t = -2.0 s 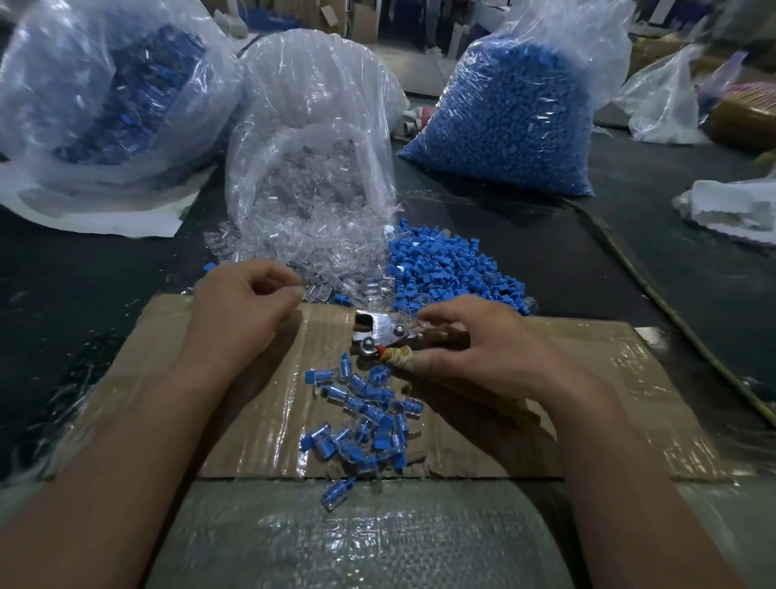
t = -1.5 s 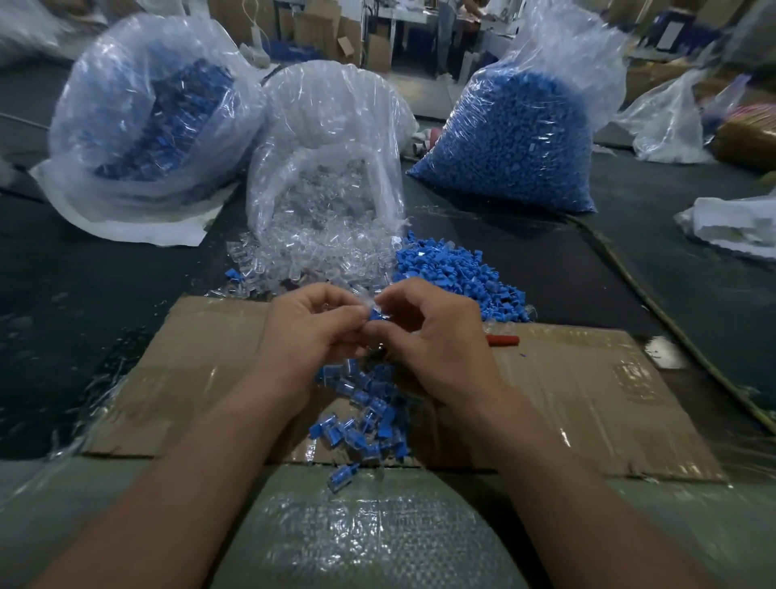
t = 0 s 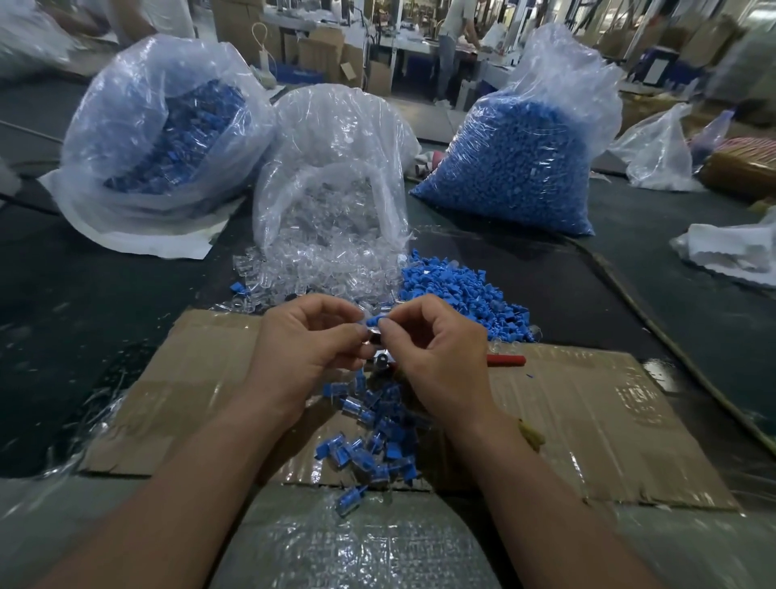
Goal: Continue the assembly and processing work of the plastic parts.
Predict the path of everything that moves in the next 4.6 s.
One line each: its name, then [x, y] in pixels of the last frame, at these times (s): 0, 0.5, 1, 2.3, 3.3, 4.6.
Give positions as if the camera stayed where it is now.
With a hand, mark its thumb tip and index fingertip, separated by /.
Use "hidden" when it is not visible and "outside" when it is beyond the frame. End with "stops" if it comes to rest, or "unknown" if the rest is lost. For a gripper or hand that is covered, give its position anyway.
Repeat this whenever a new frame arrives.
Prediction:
metal pliers with red and yellow taped handles: [422, 364] [422, 364] [422, 364] [422, 364] [424, 344] [418, 338]
small clear plastic housing: [366, 318] [375, 327] [371, 329] [372, 335] [368, 327] hidden
left hand: [371, 333]/[364, 318] [375, 331]/[382, 316] [372, 330]/[374, 321] [372, 338]/[369, 330] [360, 328]/[361, 321] [365, 322]/[370, 316]
right hand: [375, 322]/[382, 328] [370, 331]/[380, 340] [369, 343]/[369, 298] [411, 340]/[412, 309] [442, 359]/[444, 352] [425, 365]/[418, 328]

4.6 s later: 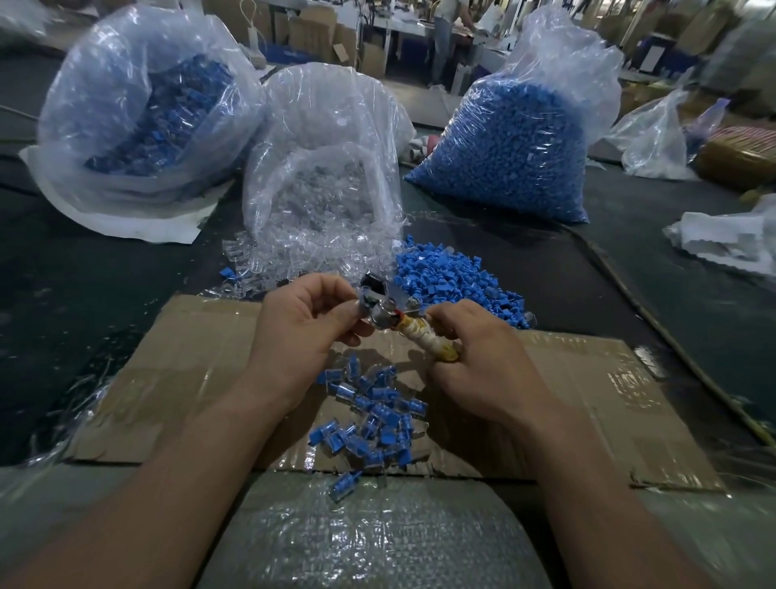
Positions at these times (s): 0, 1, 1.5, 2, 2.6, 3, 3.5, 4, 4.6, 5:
metal pliers with red and yellow taped handles: [412, 323] [419, 325] [413, 325] [422, 334] [418, 348] [420, 348] [419, 347] [421, 348] [425, 354] [425, 354]
small blue plastic insert: [361, 306] [364, 301] [359, 300] [393, 358] [408, 381] [408, 381] [408, 381] [408, 381] hidden hidden
left hand: [358, 307]/[363, 301] [360, 306]/[365, 301] [349, 301]/[356, 298] [389, 349]/[387, 339] [321, 297]/[326, 264] [326, 304]/[329, 278] [335, 303]/[335, 268] [330, 298]/[333, 288] [363, 308]/[363, 285] [359, 307]/[366, 294]
right hand: [419, 350]/[412, 314] [416, 352]/[413, 325] [420, 350]/[413, 316] [413, 373]/[422, 310] [409, 383]/[419, 316] [412, 375]/[419, 317] [417, 348]/[420, 316] [423, 344]/[423, 318] [475, 286]/[467, 286] [450, 310]/[444, 299]

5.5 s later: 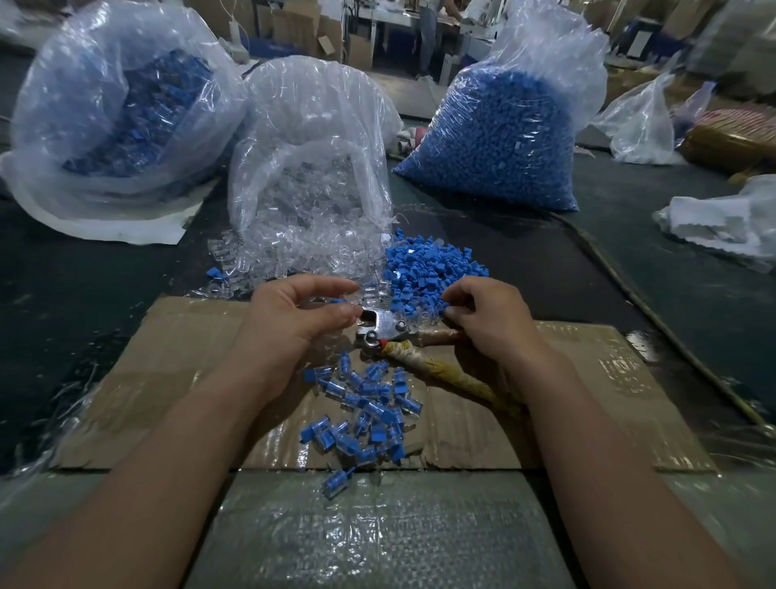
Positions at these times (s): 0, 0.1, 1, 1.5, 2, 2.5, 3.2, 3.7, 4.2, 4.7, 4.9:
small blue plastic insert: hidden [445, 309] [453, 293] [388, 298] [380, 314] stops
small clear plastic housing: [358, 298] [360, 298] [359, 299] [368, 306] [370, 313] [370, 316] [372, 312] [372, 316] [370, 311] [369, 306] [370, 313]
left hand: [353, 316]/[360, 291] [354, 318]/[361, 293] [351, 314]/[352, 302] [363, 314]/[363, 308] [369, 322]/[373, 309] [370, 319]/[371, 313] stops
right hand: [445, 305]/[439, 293] [448, 302]/[440, 289] [450, 301]/[437, 280] [373, 314]/[376, 291] [370, 322]/[373, 300] [368, 328]/[365, 300] [371, 325]/[368, 291] [373, 330]/[368, 296] [368, 329]/[365, 293] [375, 317]/[372, 278] [375, 324]/[369, 291]

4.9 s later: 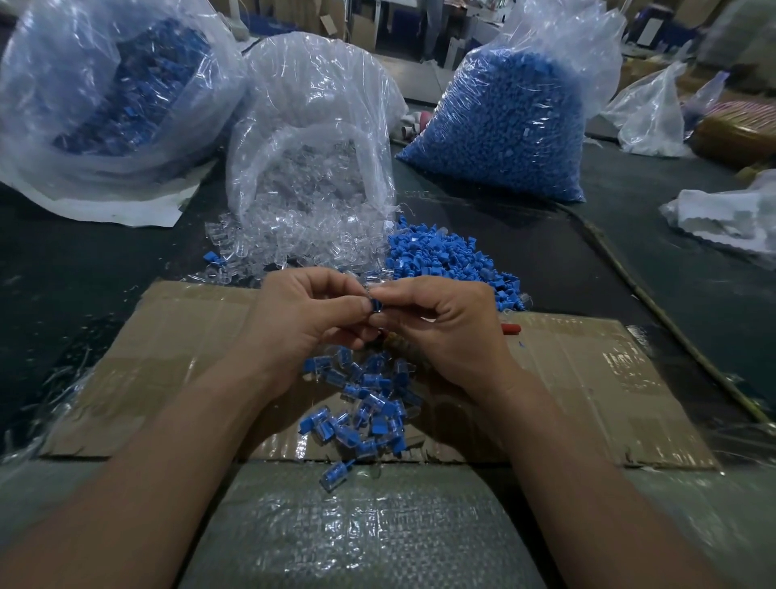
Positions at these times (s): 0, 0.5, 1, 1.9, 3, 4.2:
metal pliers with red and yellow taped handles: [413, 341] [413, 341] [413, 341] [415, 329] [408, 298] [418, 315]
small blue plastic insert: [376, 305] [377, 307] [375, 301] [355, 287] [351, 277] [348, 271]
small clear plastic housing: [370, 302] [371, 306] [370, 303] [355, 294] hidden [347, 277]
left hand: [371, 312]/[369, 304] [371, 314]/[369, 304] [370, 309]/[368, 300] [348, 293]/[349, 288] [344, 284]/[345, 277] [343, 280]/[344, 274]
right hand: [375, 314]/[370, 280] [375, 313]/[370, 282] [396, 305]/[399, 275] [424, 345]/[432, 329] [422, 328]/[420, 301] [428, 346]/[416, 305]

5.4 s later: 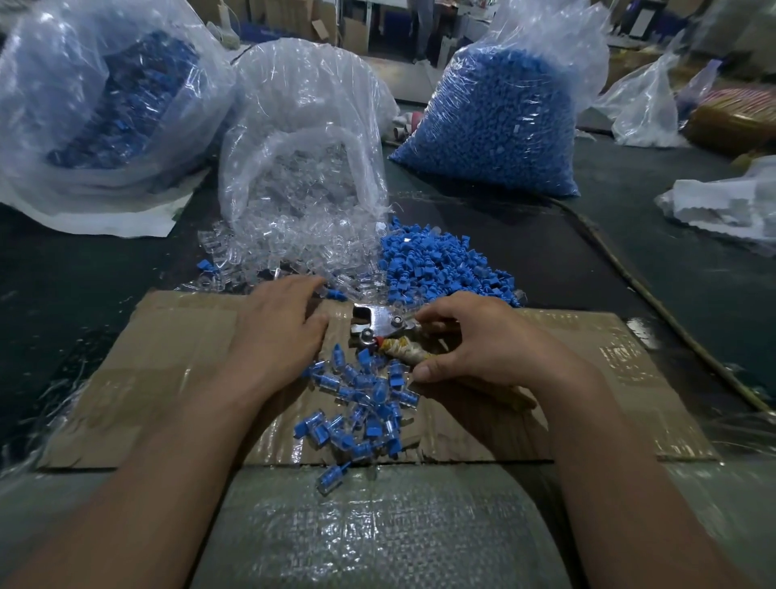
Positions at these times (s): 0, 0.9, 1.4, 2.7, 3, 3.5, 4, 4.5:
small clear plastic housing: hidden hidden [327, 293] [340, 284] [342, 287] [338, 287] [341, 286] [348, 291]
left hand: [327, 302]/[324, 262] [324, 299]/[339, 266] [319, 293]/[327, 272] [340, 297]/[344, 269] [335, 297]/[345, 274] [331, 291]/[339, 272] [336, 295]/[344, 276] [346, 299]/[343, 285]
right hand: [402, 371]/[404, 311] [404, 356]/[406, 311] [443, 280]/[452, 287] [461, 281]/[471, 283] [449, 300]/[453, 300] [457, 286]/[454, 286] [440, 355]/[440, 360] [408, 283]/[395, 267]

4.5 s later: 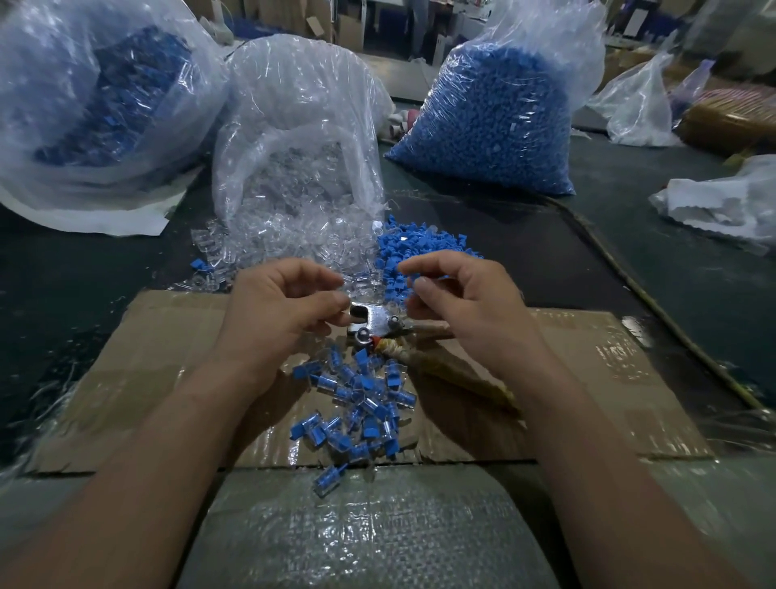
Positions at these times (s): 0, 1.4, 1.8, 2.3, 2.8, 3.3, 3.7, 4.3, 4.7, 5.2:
metal pliers with red and yellow taped handles: [410, 342] [410, 342] [410, 342] [410, 342] [407, 334] [414, 285] [402, 298] [396, 302] [406, 310] [411, 336]
small blue plastic insert: hidden [366, 304] [366, 312] [348, 294] [344, 289] [340, 280] [338, 277] [329, 279] [318, 264] [391, 356]
small clear plastic housing: [347, 290] [361, 305] [363, 310] [351, 300] [345, 296] [343, 288] [337, 283] [329, 276] [323, 270] [390, 363]
left hand: [345, 299]/[342, 285] [360, 323]/[368, 304] [365, 319]/[369, 305] [349, 303]/[355, 293] [338, 300]/[340, 289] [334, 285]/[336, 278] [335, 282]/[337, 275] [330, 282]/[335, 279] [317, 269]/[317, 261] [385, 362]/[389, 350]
right hand: [407, 283]/[395, 266] [369, 309]/[362, 278] [368, 314]/[362, 282] [427, 351]/[426, 305] [426, 357]/[431, 346] [430, 322]/[427, 296] [412, 331]/[412, 303] [412, 334]/[408, 315] [419, 335]/[400, 296] [399, 379]/[399, 305]

